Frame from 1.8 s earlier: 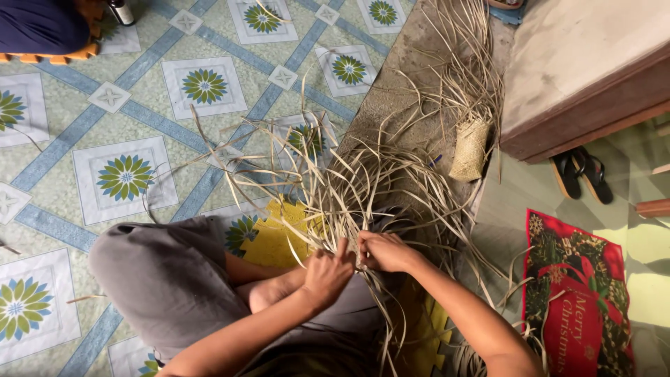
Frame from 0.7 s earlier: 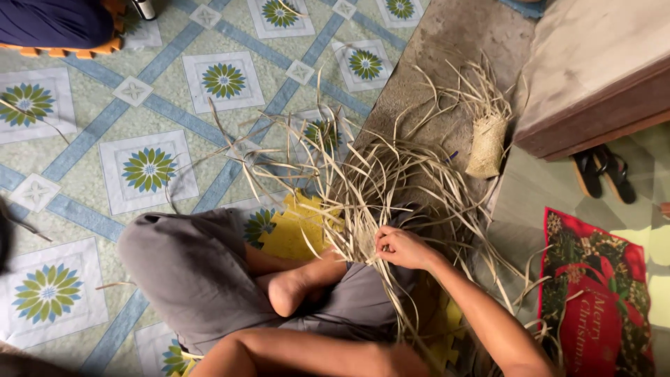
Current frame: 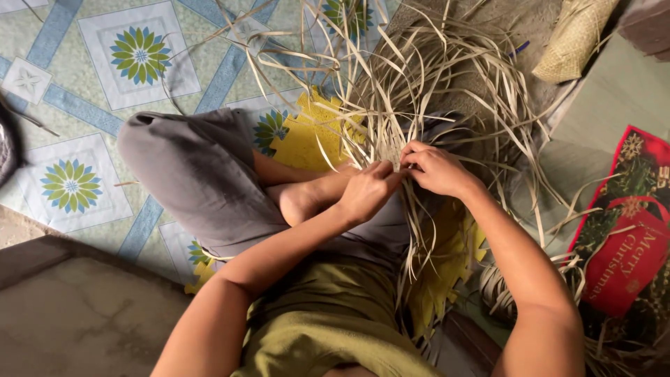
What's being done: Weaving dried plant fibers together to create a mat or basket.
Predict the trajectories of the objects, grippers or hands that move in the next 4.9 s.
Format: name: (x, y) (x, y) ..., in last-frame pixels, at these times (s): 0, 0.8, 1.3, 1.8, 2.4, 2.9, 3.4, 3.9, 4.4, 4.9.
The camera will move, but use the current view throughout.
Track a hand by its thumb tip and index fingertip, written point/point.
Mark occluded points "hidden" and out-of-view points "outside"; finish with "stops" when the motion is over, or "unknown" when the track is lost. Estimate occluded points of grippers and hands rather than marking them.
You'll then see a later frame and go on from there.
left hand: (397, 183)/(396, 182) (391, 175)/(393, 172) (401, 172)/(403, 172) (405, 166)/(403, 162) (403, 176)/(404, 170) (404, 187)/(408, 180) (403, 192)/(397, 193) (402, 192)/(404, 192) (400, 177)/(395, 175) (394, 178)/(389, 174)

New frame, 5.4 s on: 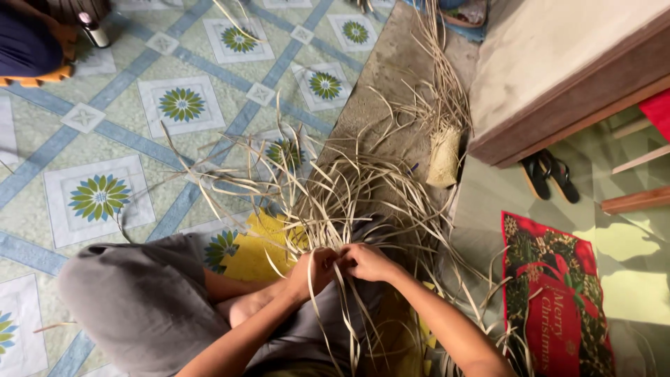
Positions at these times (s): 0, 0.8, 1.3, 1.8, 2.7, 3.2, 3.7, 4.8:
partly woven bundle of dried fiber strips: (329, 235) (328, 254) (330, 254) (327, 255) (325, 253) (324, 257) (329, 249) (326, 262)
left hand: (336, 265)/(339, 259) (328, 62)/(323, 82) (371, 95)/(396, 85) (126, 328)/(180, 347) (340, 291)/(325, 302) outside (320, 249)/(326, 257) (336, 287)/(344, 297)

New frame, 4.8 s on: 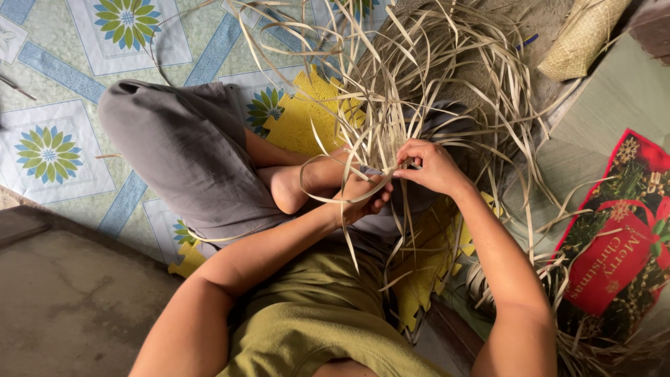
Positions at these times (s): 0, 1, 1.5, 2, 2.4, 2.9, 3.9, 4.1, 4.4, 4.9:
partly woven bundle of dried fiber strips: (381, 147) (392, 135) (385, 143) (383, 141) (386, 133) (381, 137) (391, 133) (392, 134) (393, 137) (383, 139)
left hand: (385, 177)/(392, 189) (379, 158)/(385, 160) outside/(419, 7) (327, 2)/(328, 15) (382, 168)/(380, 166) (396, 185)/(391, 180) (386, 163)/(392, 169) (375, 161)/(380, 158) (384, 149)/(383, 147) (400, 79)/(395, 75)

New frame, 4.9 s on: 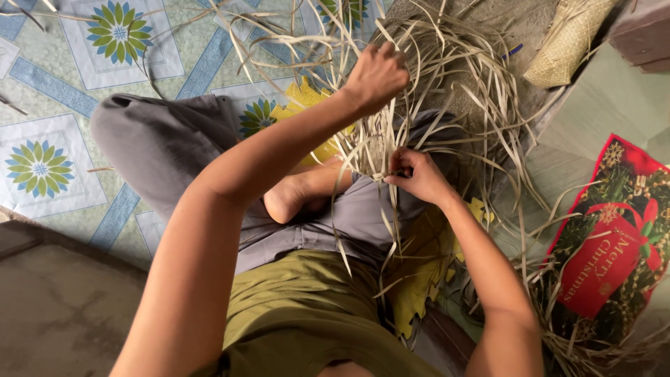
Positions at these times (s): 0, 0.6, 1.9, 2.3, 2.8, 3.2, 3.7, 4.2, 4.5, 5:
partly woven bundle of dried fiber strips: (375, 149) (376, 143) (375, 135) (370, 138) (370, 137) (372, 133) (370, 145) (372, 149) (375, 145) (368, 153)
left hand: (389, 91)/(385, 87) (354, 170)/(360, 159) (370, 175)/(369, 156) (372, 174)/(370, 180) (378, 177)/(371, 177) (376, 178)/(374, 180) (378, 184)/(376, 182) (372, 187)/(380, 186) (381, 182)/(377, 167) (378, 195)/(375, 196)
right hand: (386, 180)/(392, 168) (379, 182)/(380, 175) (383, 175)/(382, 174) (384, 171)/(381, 169) (384, 171)/(379, 167) (382, 173)/(379, 169) (381, 177)/(380, 173) (381, 176)/(380, 173) (380, 185)/(378, 177) (383, 184)/(377, 179)

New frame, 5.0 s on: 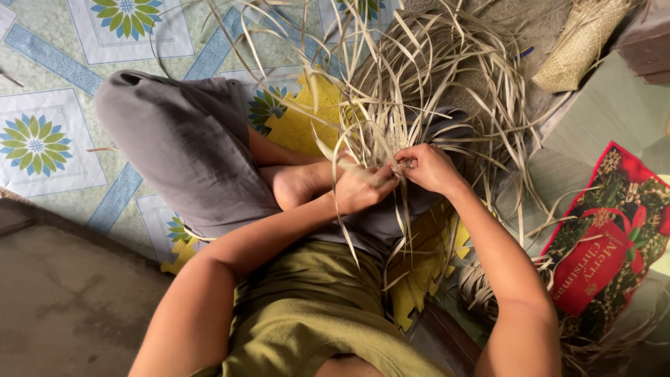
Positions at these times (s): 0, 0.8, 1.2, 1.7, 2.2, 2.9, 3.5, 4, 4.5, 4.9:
partly woven bundle of dried fiber strips: (385, 140) (381, 142) (383, 146) (400, 129) (391, 141) (398, 125) (397, 131) (391, 134) (394, 133) (390, 128)
left hand: (394, 183)/(391, 183) (379, 186)/(393, 173) (392, 194)/(403, 173) (405, 180)/(407, 149) outside (389, 166)/(394, 154) (385, 165)/(386, 169) (400, 159)/(399, 163) (393, 177)/(383, 176) (396, 176)/(399, 168)
right hand: (397, 173)/(391, 167) (398, 169)/(390, 167) (394, 170)/(393, 168) (397, 177)/(404, 171) (392, 178)/(402, 170) (395, 172)/(401, 166) (393, 192)/(382, 189) (445, 280)/(417, 271) (410, 271)/(384, 250) (458, 320)/(435, 290)

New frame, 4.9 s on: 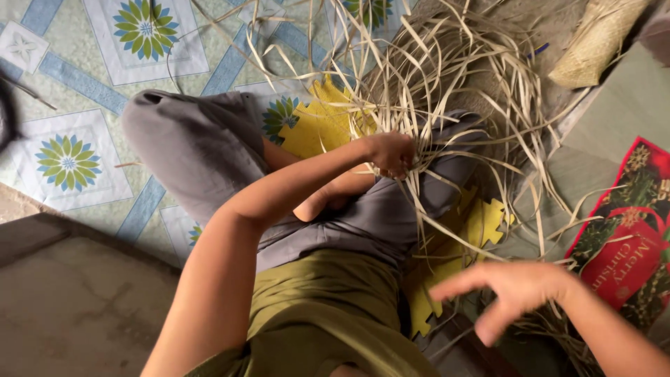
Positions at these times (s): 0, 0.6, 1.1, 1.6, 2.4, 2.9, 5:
partly woven bundle of dried fiber strips: (396, 130) (386, 145) (389, 142) (390, 140) (392, 143) (392, 148) (398, 153)
left hand: (404, 178)/(406, 170) (372, 167)/(368, 158) (376, 163)/(368, 161) (379, 176)/(378, 167) (390, 181)/(382, 177) (390, 180)/(383, 165) (398, 184)/(385, 185)
right hand: (470, 324)/(446, 294) (394, 173)/(406, 167) (395, 173)/(394, 168) (395, 170)/(391, 166) (404, 180)/(397, 172) (403, 180)/(397, 174) (623, 109)/(650, 121)

